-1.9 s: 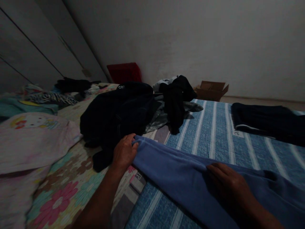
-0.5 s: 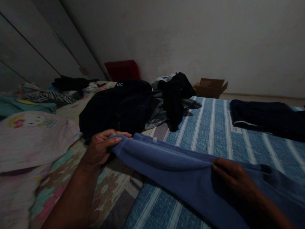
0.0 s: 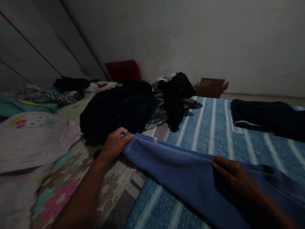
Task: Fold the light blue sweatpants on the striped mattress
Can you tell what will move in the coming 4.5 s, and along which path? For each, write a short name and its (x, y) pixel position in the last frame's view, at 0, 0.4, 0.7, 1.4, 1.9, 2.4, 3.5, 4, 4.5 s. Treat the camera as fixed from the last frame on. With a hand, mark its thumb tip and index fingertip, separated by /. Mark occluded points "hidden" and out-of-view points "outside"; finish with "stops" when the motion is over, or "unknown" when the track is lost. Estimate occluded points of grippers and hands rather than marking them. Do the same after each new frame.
light blue sweatpants: (212, 190) (213, 189) (213, 189) (211, 188) (213, 189) (213, 189) (207, 187) (204, 185) (200, 181)
left hand: (134, 135)/(129, 138) (138, 138)/(137, 135) (136, 139)/(135, 136) (137, 138)/(138, 134) (170, 160)/(173, 152) (169, 155)/(168, 156) (161, 152)/(160, 151) (150, 157)/(151, 154) (142, 149)/(143, 147)
right hand: (213, 164)/(211, 171) (210, 162)/(209, 168) (210, 161)/(208, 168) (205, 162)/(207, 170) (205, 163)/(214, 170) (205, 163)/(213, 170) (177, 158)/(181, 161) (173, 159)/(179, 161) (174, 155)/(180, 158)

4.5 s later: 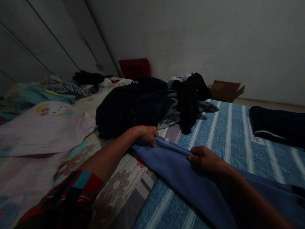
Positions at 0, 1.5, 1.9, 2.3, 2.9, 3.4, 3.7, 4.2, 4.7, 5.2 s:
light blue sweatpants: (217, 191) (215, 190) (217, 191) (223, 197) (226, 198) (225, 198) (225, 198) (225, 196) (225, 198) (225, 195)
left hand: (154, 147)/(155, 145) (153, 139)/(153, 136) (153, 140)/(153, 135) (160, 172)/(160, 172) (166, 177)/(167, 174) (178, 176)/(173, 176) (176, 175)/(172, 176) (171, 168)/(170, 166) (151, 151)/(152, 153) (145, 148)/(143, 151)

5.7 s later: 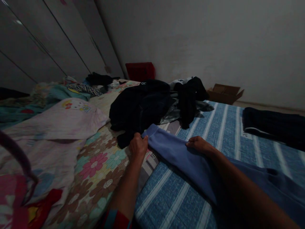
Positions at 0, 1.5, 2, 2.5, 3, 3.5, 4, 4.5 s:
light blue sweatpants: (212, 175) (228, 182) (227, 183) (237, 184) stops
left hand: (146, 137)/(142, 135) (186, 148)/(187, 145) (187, 147)/(187, 145) (186, 146)/(187, 144) (188, 145)/(186, 146) (187, 146)/(192, 148) (187, 146)/(193, 147) (192, 149)/(193, 148)
right hand: (186, 145)/(189, 148) (207, 149)/(212, 156) (211, 147)/(214, 151) (198, 168)/(198, 171) (199, 207)/(198, 202) (206, 202)/(206, 194) (209, 198)/(211, 201) (191, 171)/(183, 177)

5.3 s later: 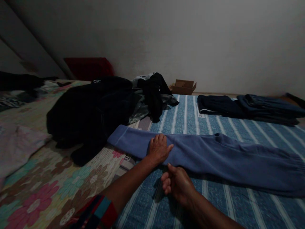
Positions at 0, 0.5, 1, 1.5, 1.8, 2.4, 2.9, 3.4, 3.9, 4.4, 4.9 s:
left hand: (172, 145)/(167, 140) (172, 145)/(169, 137) (179, 145)/(171, 136) (179, 146)/(176, 139) (177, 146)/(181, 140) (183, 149)/(181, 139) (186, 151)/(180, 139) (186, 152)/(180, 139) (185, 152)/(179, 140) (192, 151)/(190, 141) (198, 147)/(197, 140)
right hand: (168, 165)/(162, 177) (185, 165)/(183, 174) (187, 163)/(186, 170) (188, 165)/(187, 174) (194, 166)/(192, 175) (197, 172)/(199, 181) (203, 159)/(202, 164) (196, 137)/(198, 139) (198, 134)/(201, 138) (197, 134)/(199, 137) (199, 132)/(200, 133)

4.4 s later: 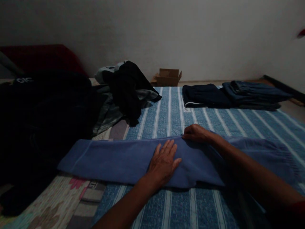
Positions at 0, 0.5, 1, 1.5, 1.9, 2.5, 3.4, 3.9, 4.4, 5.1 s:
light blue sweatpants: (188, 162) (188, 162) (187, 159) (187, 159) (187, 158) (187, 157) stops
left hand: (178, 159)/(176, 146) (184, 153)/(183, 143) (183, 153)/(185, 142) (187, 155)/(184, 142) (188, 157)/(184, 142) (186, 156)/(184, 141) (198, 155)/(196, 142) unknown
right hand: (183, 136)/(186, 139) (185, 134)/(186, 134) (211, 193)/(204, 189) (202, 172)/(203, 186) (207, 172)/(208, 183) (219, 182)/(218, 187) (229, 181)/(227, 188) (233, 171)/(235, 176) (227, 164)/(226, 166) (231, 174)/(233, 178)

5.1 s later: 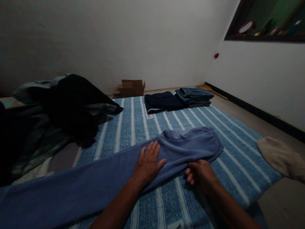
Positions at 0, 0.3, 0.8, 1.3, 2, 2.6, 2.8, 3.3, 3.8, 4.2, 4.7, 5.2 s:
light blue sweatpants: (155, 161) (155, 160) (156, 157) (151, 159) (146, 168) (145, 167) (142, 166) (147, 159) (150, 155) stops
left hand: (165, 160)/(161, 146) (164, 159)/(160, 146) (173, 158)/(173, 146) (173, 160)/(173, 146) (174, 162)/(172, 147) (172, 160)/(167, 146) (172, 155)/(167, 141) (170, 150)/(166, 139) (171, 144)/(171, 136) (172, 145)/(170, 137) stops
right hand: (189, 165)/(190, 167) (191, 169)/(194, 172) (194, 155)/(195, 160) (197, 159)/(203, 170) (166, 138)/(169, 136) (164, 132)/(171, 134) (164, 131)/(170, 134) (176, 123)/(177, 127) (219, 143)/(219, 143) (215, 137)/(218, 141) (216, 134)/(219, 137) (192, 133)/(193, 130)

